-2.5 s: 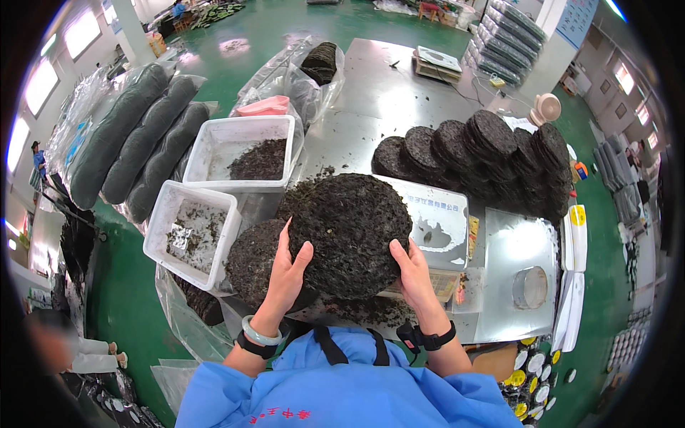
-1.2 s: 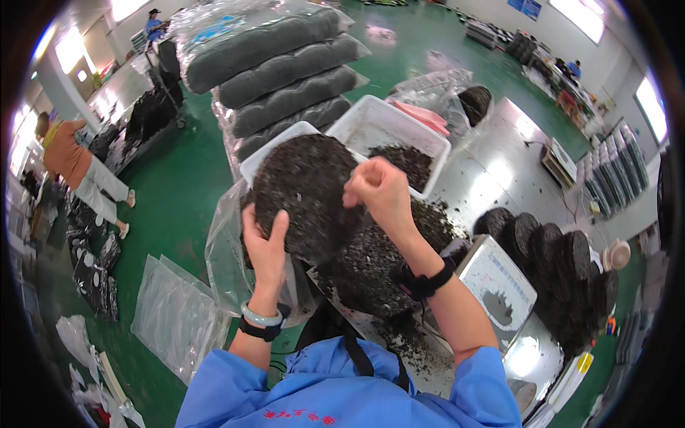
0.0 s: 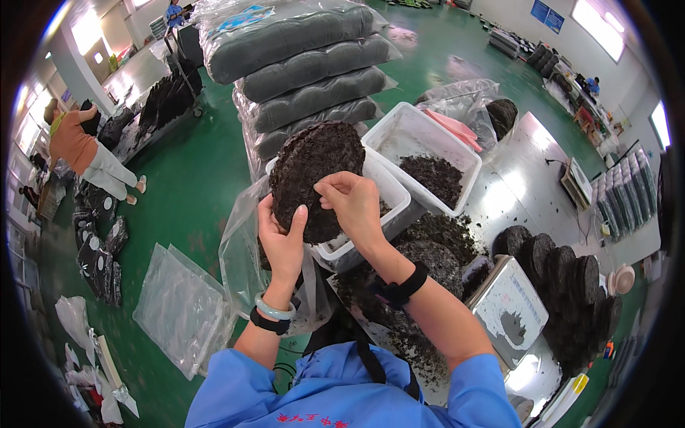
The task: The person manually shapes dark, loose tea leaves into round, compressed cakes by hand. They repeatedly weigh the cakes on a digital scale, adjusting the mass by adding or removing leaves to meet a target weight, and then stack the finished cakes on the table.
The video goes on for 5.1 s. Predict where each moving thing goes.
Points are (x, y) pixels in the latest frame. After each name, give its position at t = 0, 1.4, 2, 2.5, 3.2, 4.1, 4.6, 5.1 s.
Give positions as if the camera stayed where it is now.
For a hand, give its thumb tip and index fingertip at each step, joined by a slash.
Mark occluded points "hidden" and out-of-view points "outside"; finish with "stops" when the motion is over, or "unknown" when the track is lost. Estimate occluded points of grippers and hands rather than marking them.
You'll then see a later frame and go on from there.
dark round pressed cake: (316, 180) (299, 137) (445, 248) (528, 320) (530, 330) stops
dark round pressed cake: (428, 273) (428, 273) (418, 279) (411, 284) (447, 281) (517, 303) hidden hidden
dark round pressed cake: hidden hidden hidden hidden hidden (479, 290) (515, 299) (507, 302)
left hand: (302, 207)/(281, 189) (283, 157)/(276, 139) (386, 238)/(385, 221) (376, 288)/(356, 261) (416, 304)/(395, 251) (448, 294)/(447, 255) (374, 284)/(362, 250) (383, 283)/(379, 257)
right hand: (321, 186)/(321, 188) (335, 218)/(332, 202) (476, 267)/(488, 248) (517, 331)/(540, 325) (403, 335)/(441, 286) (458, 318)/(481, 295) (480, 327)/(505, 302) (392, 333)/(416, 297)

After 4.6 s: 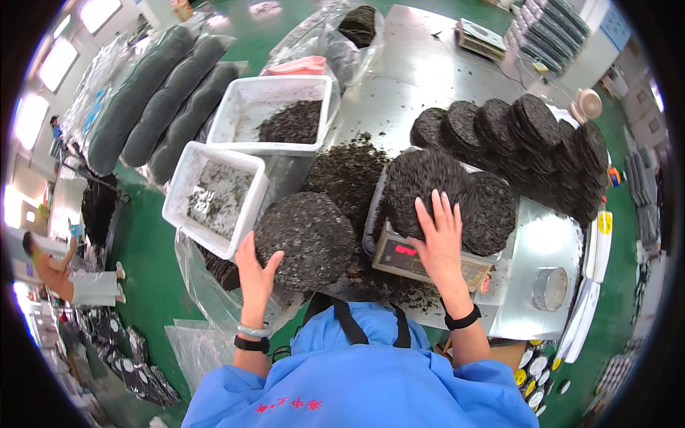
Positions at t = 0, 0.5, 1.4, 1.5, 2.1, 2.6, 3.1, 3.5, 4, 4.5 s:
dark round pressed cake: (305, 240) (307, 235) (301, 255) (297, 255) (270, 275) (250, 265) (371, 182) (427, 196) stops
left hand: (280, 256)/(251, 233) (277, 253)/(257, 233) (276, 249)/(275, 227) (274, 251)/(271, 229) (248, 264)/(246, 244) (212, 275)/(212, 259) (250, 240)/(236, 215) (285, 257)/(255, 234) (292, 205)/(290, 200) (279, 194)/(278, 198)
right hand: (416, 239)/(421, 201) (326, 292)/(318, 248) (284, 230)/(283, 223) (279, 230)/(276, 224) (239, 246)/(238, 241) (186, 176)/(181, 173) (397, 207)/(425, 180) (339, 264)/(342, 233) (322, 298)/(308, 251) (311, 296)/(305, 249)

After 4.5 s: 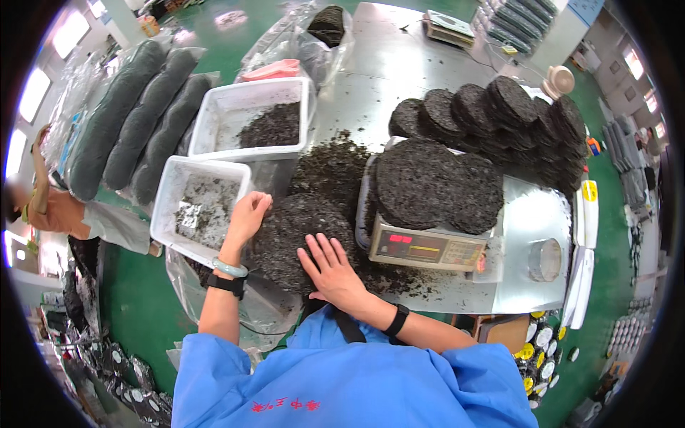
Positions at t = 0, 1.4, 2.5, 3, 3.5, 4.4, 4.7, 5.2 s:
dark round pressed cake: (300, 241) (420, 183) stops
left hand: (269, 198)/(268, 203) (284, 257)/(256, 236) (291, 252)/(305, 248) (296, 249)/(315, 244) (292, 253)/(304, 251) (203, 219)/(208, 205) (213, 215)/(201, 201) (264, 141)/(253, 130)
right hand: (314, 297)/(302, 250) (346, 247)/(350, 246) (337, 246)/(338, 245) (340, 238)/(341, 238) (332, 247)/(334, 246) (305, 291)/(312, 286) (398, 258)/(402, 256) (425, 268)/(428, 266)

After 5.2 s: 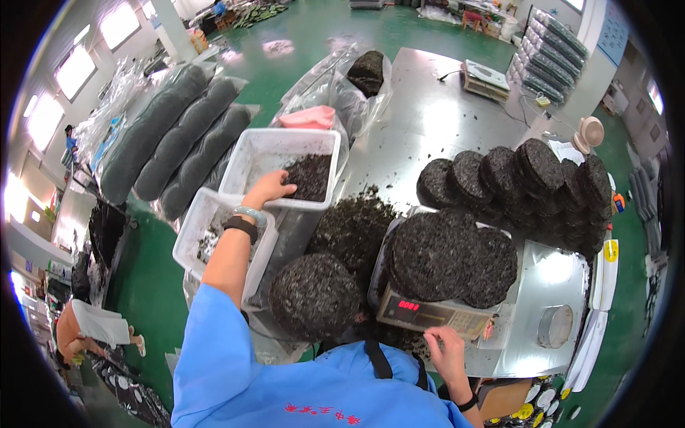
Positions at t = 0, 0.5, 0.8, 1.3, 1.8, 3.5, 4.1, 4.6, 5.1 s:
dark round pressed cake: (433, 255) (433, 255) (433, 255) (433, 255) (433, 255) (441, 247) (481, 273) (573, 154) (570, 166)
handful of loose dark leaves: hidden hidden (281, 182) (291, 154) (457, 226) hidden hidden hidden hidden
left hand: (294, 190)/(285, 176) (320, 212)/(325, 184) (294, 198)/(296, 185) (301, 154)/(305, 158) (452, 261)/(468, 231) (414, 250)/(399, 229) (454, 271)/(445, 255) (400, 245)/(377, 211) (274, 317)/(246, 288)
right hand: (427, 336)/(430, 334) (431, 349)/(433, 347) (432, 347)/(433, 346) (421, 346)/(423, 344) (418, 354)/(421, 351) (449, 279)/(471, 255) (503, 285)/(504, 278) (585, 175)/(576, 176) (553, 211)/(555, 213)

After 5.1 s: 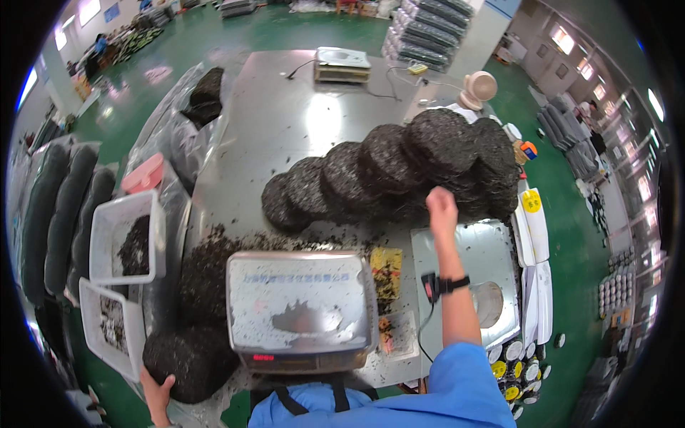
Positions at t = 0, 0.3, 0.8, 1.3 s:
left hand: (172, 382)/(142, 362) (175, 375)/(145, 364) (172, 369)/(147, 356) (163, 365)/(142, 354)
right hand: (426, 199)/(433, 197) (273, 330)/(289, 295) (225, 348)/(227, 343) (458, 172)/(459, 173)

